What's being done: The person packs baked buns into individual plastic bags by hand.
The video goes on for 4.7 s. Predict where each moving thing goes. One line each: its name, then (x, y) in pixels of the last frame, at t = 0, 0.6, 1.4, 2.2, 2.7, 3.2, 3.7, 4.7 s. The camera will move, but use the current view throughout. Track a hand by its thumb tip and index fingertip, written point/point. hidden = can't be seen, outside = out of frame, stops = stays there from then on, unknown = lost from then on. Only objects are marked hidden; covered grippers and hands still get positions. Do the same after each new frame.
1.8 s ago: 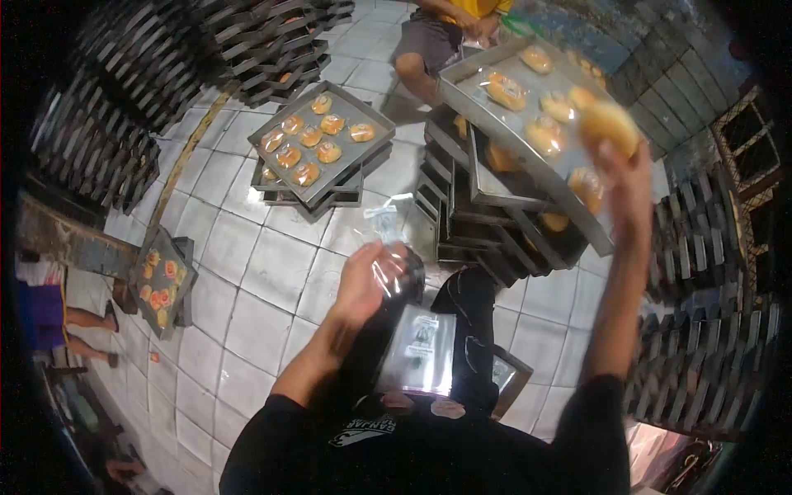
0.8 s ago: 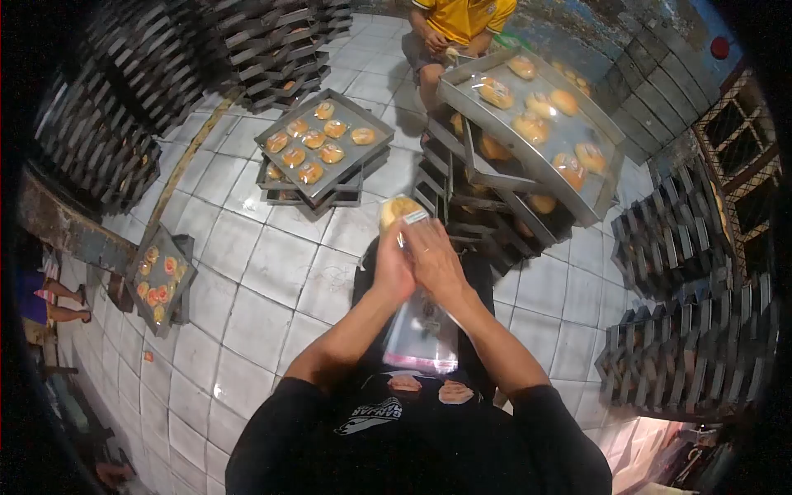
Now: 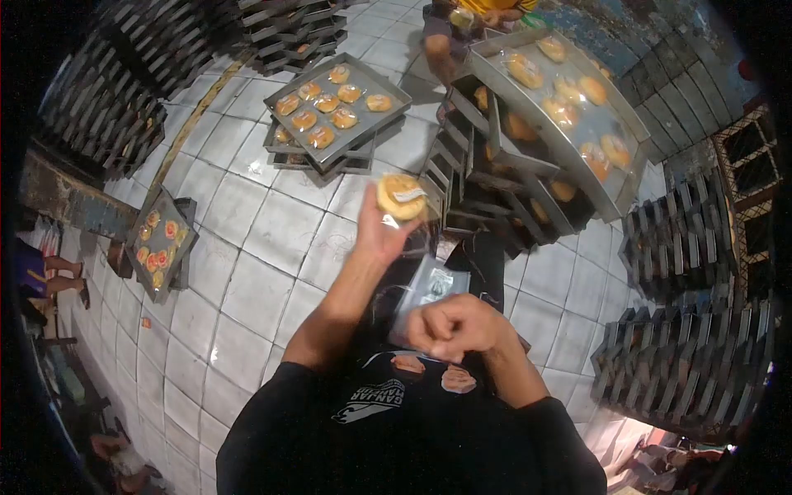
round golden bun: (401, 196) (407, 206) (430, 255) (615, 116) (622, 105) stops
round golden bun: (519, 126) (519, 126) (519, 126) (519, 126) (519, 126) (519, 126) (520, 124) (450, 223)
clear plastic bag: (403, 202) (408, 212) (431, 243) (617, 126) (622, 105) stops
clear plastic bag: hidden hidden hidden (447, 305) (455, 296) (443, 220) (441, 222) (439, 186)
metal baking tray: (563, 109) (563, 109) (563, 109) (563, 109) (563, 109) (561, 106) (574, 96) (574, 96)
left hand: (368, 183)/(402, 178) (377, 194)/(412, 188) (419, 207)/(422, 218) (452, 241)/(453, 218) (441, 288)/(444, 275) (427, 239)/(432, 247) (429, 237)/(435, 245) (430, 199)/(455, 202)
right hand: (433, 352)/(443, 345) (405, 262)/(413, 254) (453, 215)/(456, 228) (623, 183)/(639, 172) (480, 306)/(481, 291) (548, 161)/(554, 150) (529, 116)/(544, 124) (462, 243)/(464, 216)

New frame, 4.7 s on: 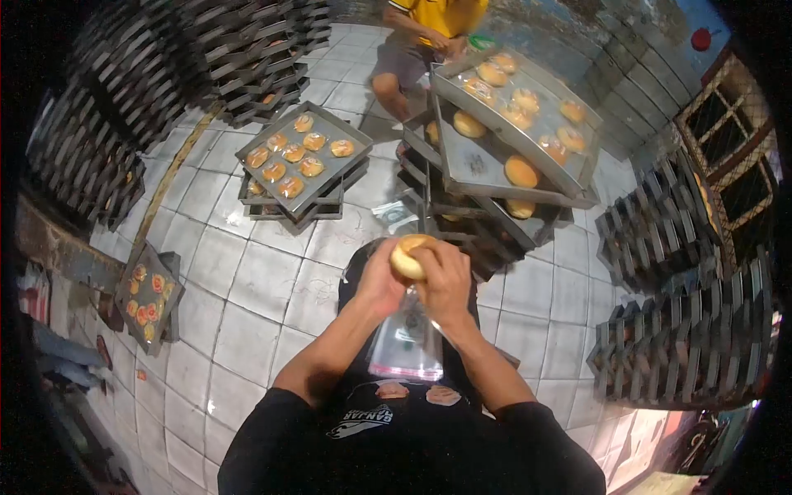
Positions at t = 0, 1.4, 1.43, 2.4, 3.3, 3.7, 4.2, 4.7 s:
round golden bun: (411, 256) (354, 245) (364, 252) (388, 277) (486, 158) stops
round golden bun: (521, 171) (521, 171) (521, 171) (521, 171) (521, 171) (520, 171) (419, 271) (378, 265)
clear plastic bag: (398, 223) (357, 247) (367, 254) (388, 279) (486, 158) stops
clear plastic bag: hidden hidden hidden (402, 340) (425, 310) (384, 250) (388, 234) (372, 243)
left hand: (388, 236)/(412, 236) (324, 234)/(351, 226) (335, 238)/(362, 233) (354, 273)/(359, 283) (411, 314)/(415, 316) (372, 271)/(383, 278) (383, 224)/(388, 229) (369, 249)/(388, 246)
right hand: (420, 272)/(416, 248) (392, 305)/(396, 295) (393, 300)/(398, 286) (402, 293)/(403, 304) (468, 267)/(471, 254) (511, 159)/(530, 155) (422, 285)/(429, 257) (387, 292)/(380, 261)

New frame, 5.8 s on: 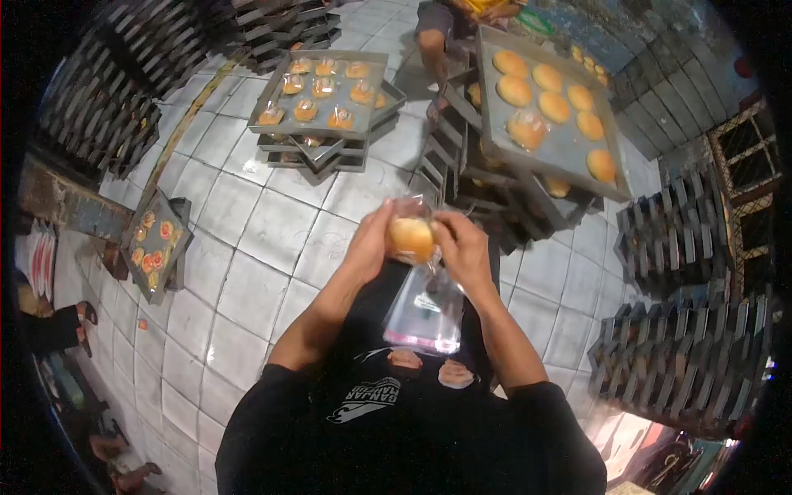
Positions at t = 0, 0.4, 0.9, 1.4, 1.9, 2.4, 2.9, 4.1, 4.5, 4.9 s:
round golden bun: (410, 238) (419, 223) (460, 197) (566, 143) stops
round golden bun: (601, 165) (601, 165) (601, 165) (601, 165) (600, 166) (619, 147) (454, 230) (401, 228) (407, 210) (407, 191)
clear plastic bag: (412, 233) (420, 212) (461, 199) (566, 143) stops
clear plastic bag: hidden hidden (434, 298) (443, 297) (426, 207) (416, 184) (432, 183) (399, 199) (407, 204) (408, 197)
left hand: (386, 200)/(400, 193) (382, 181)/(391, 191) (424, 195)/(432, 182) (426, 290)/(439, 276) (411, 226)/(418, 238) (402, 196)/(415, 199) (430, 181)/(452, 190) (394, 207)/(402, 194) (407, 211)/(396, 191) (372, 181)/(411, 176)
right hand: (435, 229)/(438, 222) (459, 183)/(452, 194) (495, 221)/(484, 223) (464, 291)/(470, 275) (608, 152)/(615, 157) (616, 148)/(634, 144) (462, 247)/(477, 238) (411, 261)/(403, 219) (419, 246)/(413, 219) (405, 254)/(408, 245)

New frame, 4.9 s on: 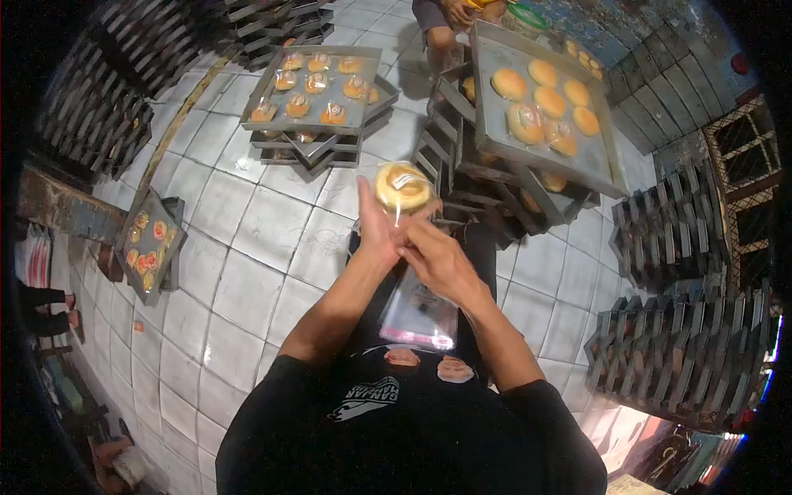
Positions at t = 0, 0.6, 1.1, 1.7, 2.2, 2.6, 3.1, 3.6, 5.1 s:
round golden bun: (402, 187) (413, 231) (408, 211) (593, 155) (602, 146) stops
round golden bun: (509, 83) (509, 83) (509, 83) (509, 83) (509, 83) (507, 88) (470, 140) (404, 209) (408, 226)
clear plastic bag: (403, 193) (413, 231) (408, 213) (593, 155) (602, 146) stops
clear plastic bag: hidden hidden (425, 302) (425, 302) (434, 250) (414, 215) (385, 177) (405, 177) (410, 210)
left hand: (367, 177)/(406, 172) (386, 200)/(402, 197) (366, 216)/(365, 223) (414, 276)/(424, 257) (425, 254)/(426, 264) (410, 227)/(414, 224) (374, 165)/(381, 168) (389, 180)/(415, 182) (379, 177)/(386, 190)
right hand: (401, 251)/(404, 242) (434, 218)/(435, 216) (443, 223)/(446, 242) (601, 190)/(631, 173) (523, 190)/(526, 171) (504, 67)/(520, 75) (466, 149)/(478, 128) (409, 253)/(410, 217) (443, 182)/(446, 197)

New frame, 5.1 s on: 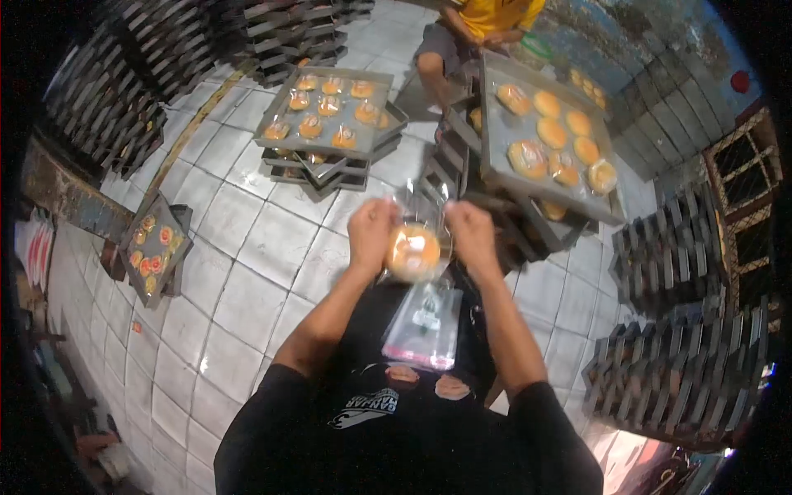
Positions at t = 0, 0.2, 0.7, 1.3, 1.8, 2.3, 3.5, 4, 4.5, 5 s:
round golden bun: (413, 250) (410, 246) (527, 122) (506, 116) stops
round golden bun: (552, 132) (552, 132) (552, 132) (552, 132) (551, 127) (444, 239) (411, 212) (378, 220) (421, 266) (410, 257)
clear plastic bag: (416, 235) (411, 246) (527, 122) (506, 116) stops
clear plastic bag: hidden (426, 322) (426, 322) (441, 269) (399, 219) (410, 205) (412, 216) (381, 226) (421, 257) (411, 260)
left hand: (389, 202)/(395, 215) (378, 237)/(381, 245) (453, 236)/(451, 210) (427, 273)/(426, 283) (392, 229)/(400, 237) (398, 192)/(402, 196) (378, 196)/(412, 192) (348, 205)/(382, 199) (406, 224)/(416, 230) (379, 252)/(382, 264)
right hand: (449, 209)/(451, 223) (447, 244)/(448, 265) (538, 185)/(559, 165) (535, 216)/(534, 196) (549, 120)/(556, 117) (445, 255)/(457, 225) (398, 310)/(400, 301) (418, 304)/(426, 294) (444, 233)/(449, 241) (436, 269)/(423, 281)

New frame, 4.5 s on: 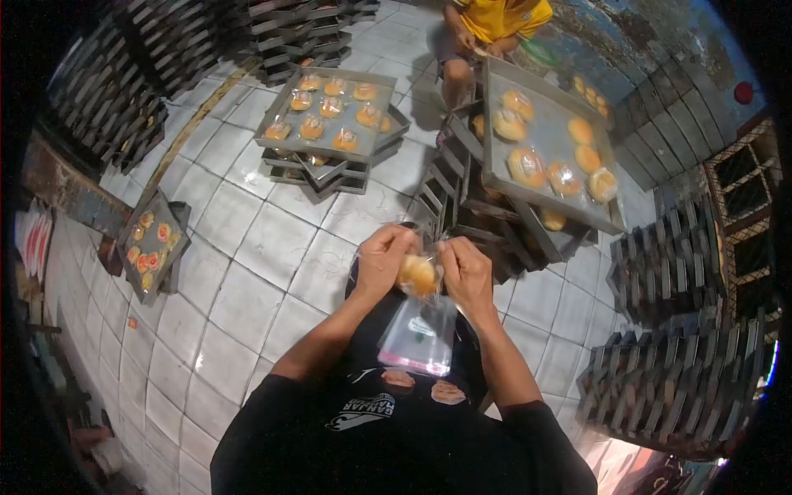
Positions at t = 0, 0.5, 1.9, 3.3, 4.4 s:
round golden bun: (420, 275) (409, 265) (551, 142) stops
round golden bun: (587, 158) (587, 158) (588, 161) (411, 228) (415, 268)
clear plastic bag: (420, 266) (410, 267) (551, 142) stops
clear plastic bag: hidden (417, 337) (417, 230) (416, 227) (419, 260)
left hand: (406, 232)/(416, 238) (377, 258)/(380, 270) (412, 247)/(415, 258) (406, 225)/(418, 215) (409, 231)/(416, 230)
right hand: (444, 242)/(448, 251) (434, 277)/(421, 289) (588, 149)/(592, 153) (427, 261)/(419, 229) (438, 244)/(439, 245)

